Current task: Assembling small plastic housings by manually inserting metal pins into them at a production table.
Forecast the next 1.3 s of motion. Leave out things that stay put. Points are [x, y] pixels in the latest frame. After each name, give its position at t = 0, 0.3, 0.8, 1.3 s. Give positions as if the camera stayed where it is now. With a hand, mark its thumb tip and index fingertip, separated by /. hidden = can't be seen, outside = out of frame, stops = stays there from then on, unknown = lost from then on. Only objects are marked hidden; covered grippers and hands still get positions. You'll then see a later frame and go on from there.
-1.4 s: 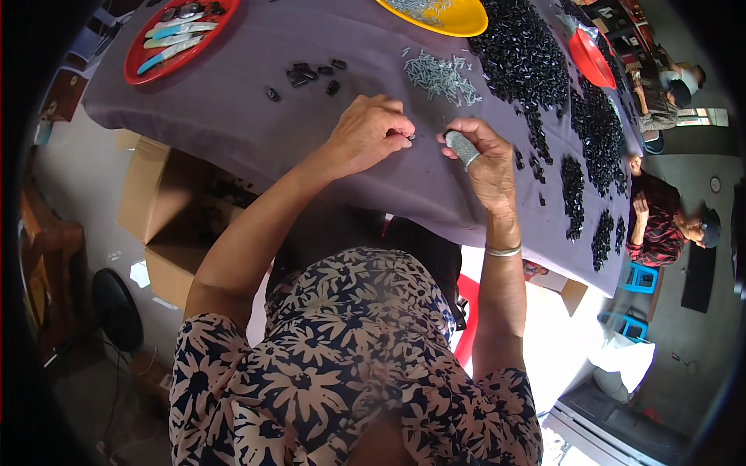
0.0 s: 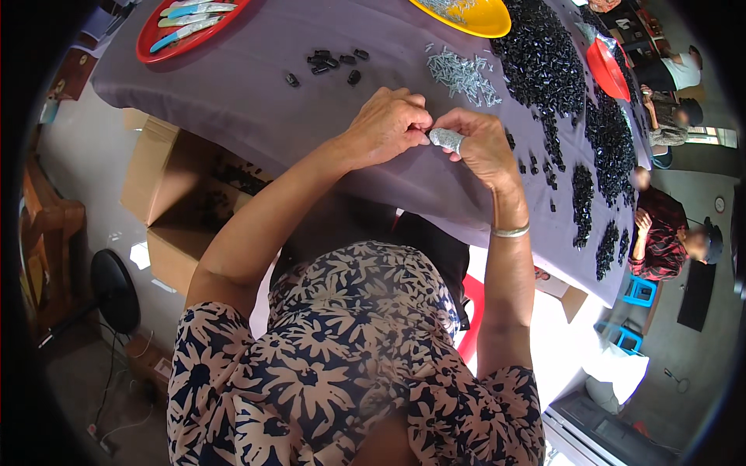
small black plastic housing: [428, 134] [422, 131] [409, 114] [394, 97]
left hand: [423, 142]/[422, 135] [422, 145]/[419, 135] [425, 139]/[419, 129] [394, 104]/[393, 97]
right hand: [437, 133]/[435, 128] [428, 134]/[435, 135] [426, 129]/[434, 130] [460, 162]/[462, 157]

